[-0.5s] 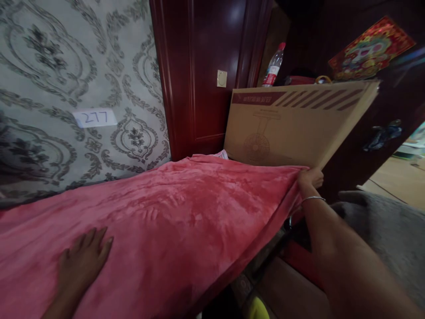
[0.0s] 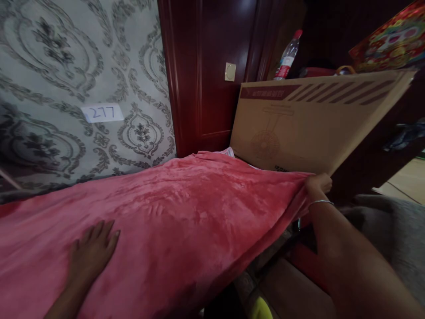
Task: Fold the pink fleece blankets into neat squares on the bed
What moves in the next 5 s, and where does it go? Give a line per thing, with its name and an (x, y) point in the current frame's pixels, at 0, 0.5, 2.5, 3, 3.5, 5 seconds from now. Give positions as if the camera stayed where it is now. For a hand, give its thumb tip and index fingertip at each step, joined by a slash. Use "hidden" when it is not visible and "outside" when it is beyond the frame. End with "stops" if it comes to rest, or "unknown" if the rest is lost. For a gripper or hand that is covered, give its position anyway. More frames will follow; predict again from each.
pink fleece blanket: (136, 226) (137, 230) (166, 197) (166, 198) stops
left hand: (113, 234)/(112, 223) (113, 234)/(110, 223) (188, 203)/(187, 193) stops
right hand: (313, 178)/(314, 178) (282, 172)/(285, 170) (223, 154)/(224, 157) unknown

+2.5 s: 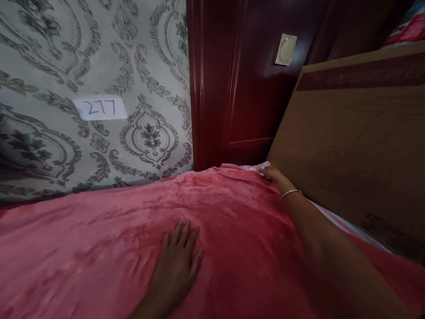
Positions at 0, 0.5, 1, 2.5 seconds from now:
pink fleece blanket: (153, 261) (157, 257) (160, 253) (161, 251)

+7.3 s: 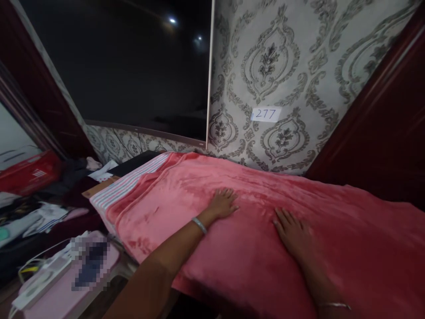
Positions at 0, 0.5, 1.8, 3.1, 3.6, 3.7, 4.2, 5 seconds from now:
left hand: (238, 206)/(237, 194) (180, 179)/(178, 174) unknown
right hand: (277, 220)/(276, 209) (277, 222)/(275, 210) (274, 218)/(274, 208) (274, 212)/(274, 201) (321, 200)/(321, 195) (344, 204)/(347, 198) (388, 210)/(396, 208) outside

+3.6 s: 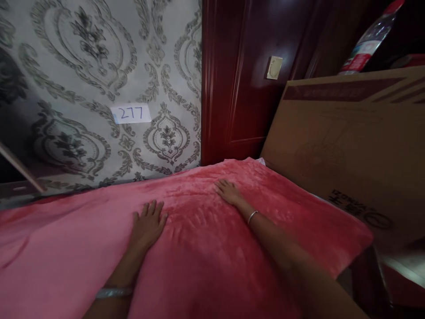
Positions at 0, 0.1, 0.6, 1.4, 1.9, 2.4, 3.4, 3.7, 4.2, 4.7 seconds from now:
right hand: (217, 190)/(216, 183) (229, 183)/(229, 177) (246, 174)/(249, 170) (269, 183)/(270, 179) (231, 205)/(228, 194) (232, 205)/(230, 195) (231, 204)/(229, 194) (231, 201)/(229, 193) (208, 199)/(206, 190) (255, 188)/(257, 184)

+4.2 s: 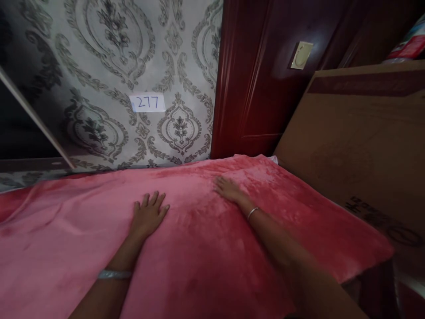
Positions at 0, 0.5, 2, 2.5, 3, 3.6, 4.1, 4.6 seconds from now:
right hand: (213, 190)/(212, 182) (262, 184)/(265, 180) (217, 219)/(214, 204) (215, 217)/(213, 203) unknown

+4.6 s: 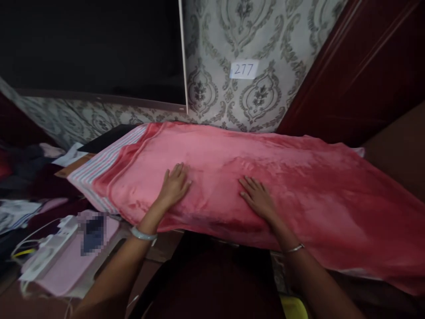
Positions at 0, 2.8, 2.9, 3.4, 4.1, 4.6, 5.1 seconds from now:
left hand: (189, 180)/(188, 167) (207, 177)/(205, 169) (208, 177)/(205, 169) (243, 200)/(242, 187) (179, 203)/(183, 185) (222, 205)/(225, 190) (260, 222)/(270, 203)
right hand: (241, 191)/(239, 181) (353, 204)/(355, 196) (349, 207)/(352, 199) (350, 210)/(353, 201) (351, 211)/(354, 203) (278, 200)/(273, 187) (281, 198)/(282, 188)

